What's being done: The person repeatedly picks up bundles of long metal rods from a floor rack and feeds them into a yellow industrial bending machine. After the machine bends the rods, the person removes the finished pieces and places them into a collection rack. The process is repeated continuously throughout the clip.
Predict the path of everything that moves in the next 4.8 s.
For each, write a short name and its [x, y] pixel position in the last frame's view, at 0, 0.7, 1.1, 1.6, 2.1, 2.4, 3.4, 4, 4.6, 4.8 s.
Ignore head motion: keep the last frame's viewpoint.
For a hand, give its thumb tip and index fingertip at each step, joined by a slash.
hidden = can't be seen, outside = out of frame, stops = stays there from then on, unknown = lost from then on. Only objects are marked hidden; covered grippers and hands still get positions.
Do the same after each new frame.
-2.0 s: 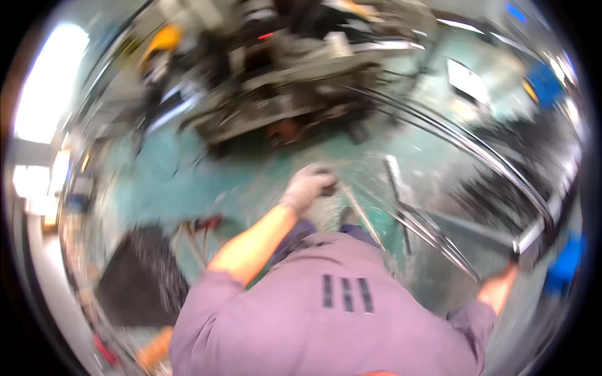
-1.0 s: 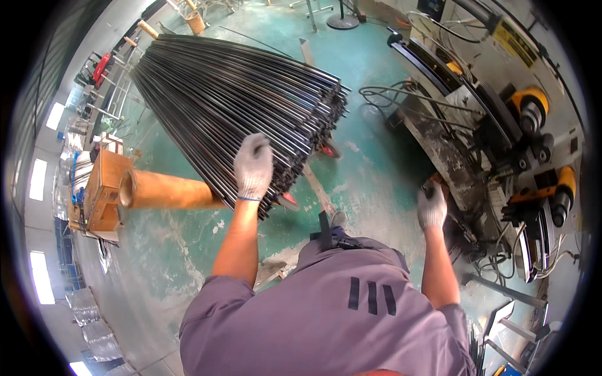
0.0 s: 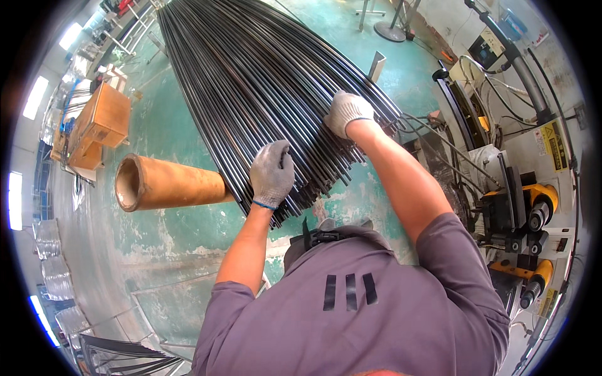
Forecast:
bundle of dark metal rods: [287, 58] [285, 60] [312, 73] [364, 156] [449, 217] [488, 237] [514, 235] [507, 240] [506, 245] [507, 246]
left hand: [286, 155]/[287, 145] [284, 152]/[283, 143] [343, 153]/[348, 152] [388, 168]/[391, 172] [465, 142]/[463, 141] [504, 196]/[504, 196] [478, 90]/[481, 101] [479, 103]/[483, 113] [484, 120]/[486, 128] [480, 111]/[482, 121]
right hand: [332, 115]/[339, 109] [334, 124]/[347, 123] [382, 179]/[394, 185] [444, 312]/[449, 308] [456, 345]/[460, 345] [481, 289]/[482, 284] [517, 271]/[513, 273] [512, 275]/[510, 274] [509, 275]/[506, 272] [505, 280]/[504, 279]

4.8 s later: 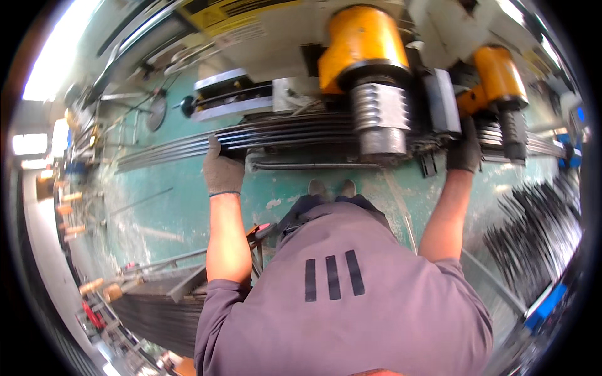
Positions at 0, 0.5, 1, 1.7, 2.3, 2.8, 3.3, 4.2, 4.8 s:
bundle of dark metal rods: [419, 132] [399, 132] [401, 124] [421, 129] [426, 124] [426, 124] [426, 124] [442, 129] [453, 134]
left hand: [209, 137]/[226, 126] [148, 160]/[155, 148] [123, 166]/[128, 162] [123, 165]/[130, 156] [158, 179]/[169, 170] [245, 163]/[255, 156] [214, 151]/[230, 145] [101, 116]/[122, 96] unknown
right hand: [468, 120]/[465, 113] [468, 152]/[473, 146] [424, 219]/[428, 208] [421, 199]/[418, 201] [402, 184]/[401, 188] [415, 174]/[415, 179] [411, 199]/[409, 202] [471, 106]/[465, 102] [472, 107]/[467, 99]

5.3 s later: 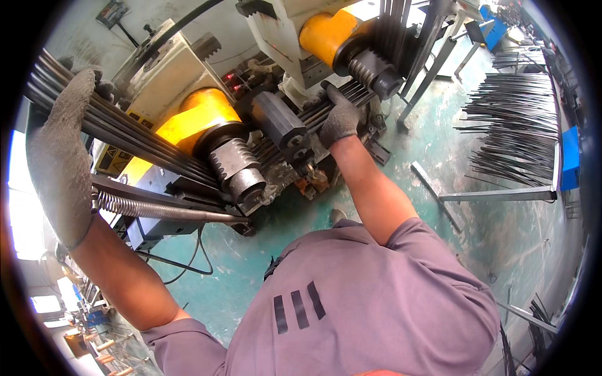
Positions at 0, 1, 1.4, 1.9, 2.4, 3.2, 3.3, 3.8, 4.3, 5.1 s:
bundle of dark metal rods: [293, 133] [294, 131] [298, 128] [297, 136] [297, 134] [385, 164] [403, 167] [525, 218] [535, 181] hidden
left hand: [79, 91]/[84, 77] [82, 83]/[84, 82] [77, 89]/[83, 84] [82, 124]/[80, 99] [73, 143]/[69, 133] [55, 284]/[46, 247] [61, 309]/[50, 270] [355, 238]/[365, 230] [454, 208]/[450, 203] [342, 344]/[335, 341]
right hand: [330, 86]/[324, 85] [331, 87]/[324, 87] [331, 87]/[324, 92] [329, 98]/[324, 101] [326, 104]/[322, 103] [359, 126]/[353, 131] [368, 132]/[362, 137] [537, 194]/[531, 198] [546, 177]/[548, 173] [415, 219]/[413, 212]

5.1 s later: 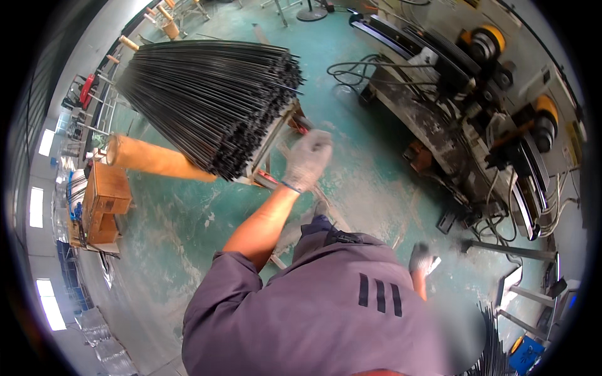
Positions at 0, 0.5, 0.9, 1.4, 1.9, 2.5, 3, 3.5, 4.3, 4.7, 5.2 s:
bundle of dark metal rods: hidden hidden [231, 46] [218, 51] [210, 55] [261, 80] [347, 119] [453, 99] [476, 91] [487, 105] [490, 113]
left hand: [326, 144]/[328, 139] [218, 121]/[214, 113] [217, 121]/[215, 116] [216, 115]/[214, 112] [214, 115]/[212, 113] [274, 74]/[284, 78] [290, 41]/[293, 43] [389, 12]/[395, 12] outside/[369, 1] [393, 21]/[400, 27] [376, 9]/[385, 14]
right hand: [416, 247]/[421, 245] [290, 62]/[300, 49] [275, 57]/[287, 55] [263, 68]/[269, 71] [257, 77]/[273, 82] [437, 216]/[447, 219] [504, 286]/[503, 288] [510, 206]/[506, 200] [521, 148]/[517, 155] [510, 131]/[509, 137] [522, 141]/[518, 141]

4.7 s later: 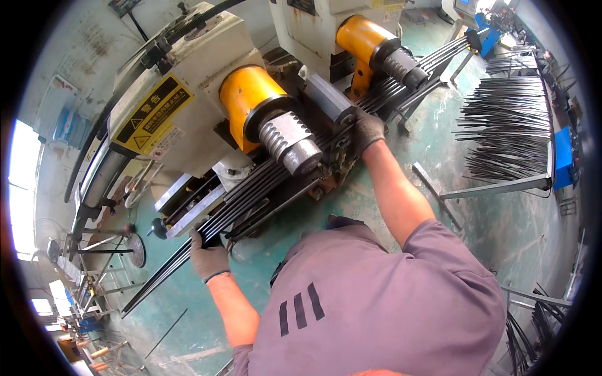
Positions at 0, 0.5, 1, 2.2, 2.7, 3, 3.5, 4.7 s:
bundle of dark metal rods: [325, 134] [333, 131] [340, 132] [325, 135] [325, 135] [336, 124] stops
left hand: [191, 233]/[198, 223] [169, 242]/[173, 231] [191, 231]/[196, 220] [135, 305]/[135, 295] [130, 303]/[131, 291] [135, 314]/[136, 300] [217, 280]/[225, 271] [164, 256]/[171, 232]
right hand: [352, 102]/[353, 103] [366, 89]/[361, 91] [357, 110]/[352, 109] [390, 180]/[386, 187] [378, 194]/[378, 199] [366, 199]/[366, 202] [359, 185]/[361, 187] [380, 109]/[370, 106]

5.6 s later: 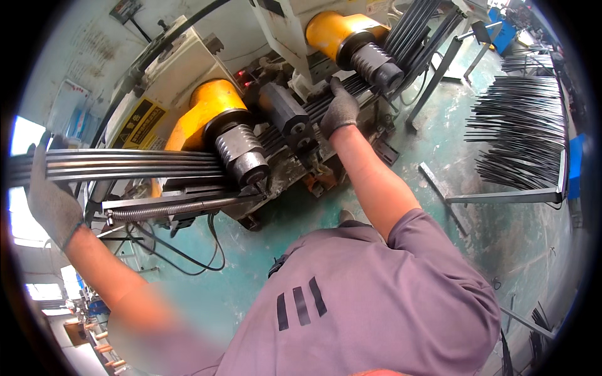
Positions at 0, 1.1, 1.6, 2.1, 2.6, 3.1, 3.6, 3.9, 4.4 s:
bundle of dark metal rods: [296, 126] [299, 126] [297, 125] [297, 123] [296, 128] [300, 126] [306, 124] [389, 155] [535, 221]
left hand: [37, 153]/[45, 135] [107, 52]/[101, 55] [105, 62]/[101, 50] [87, 67]/[87, 62] [96, 96]/[101, 84] [94, 104]/[95, 84] [88, 111]/[88, 99] [86, 212]/[75, 188] [372, 239]/[377, 231]
right hand: [334, 79]/[328, 81] [337, 79]/[331, 80] [335, 80]/[329, 80] [333, 82]/[326, 82] [330, 94]/[323, 98] [326, 99]/[322, 99] [326, 98]/[320, 101] [380, 126]/[375, 126] [545, 203]/[538, 209]

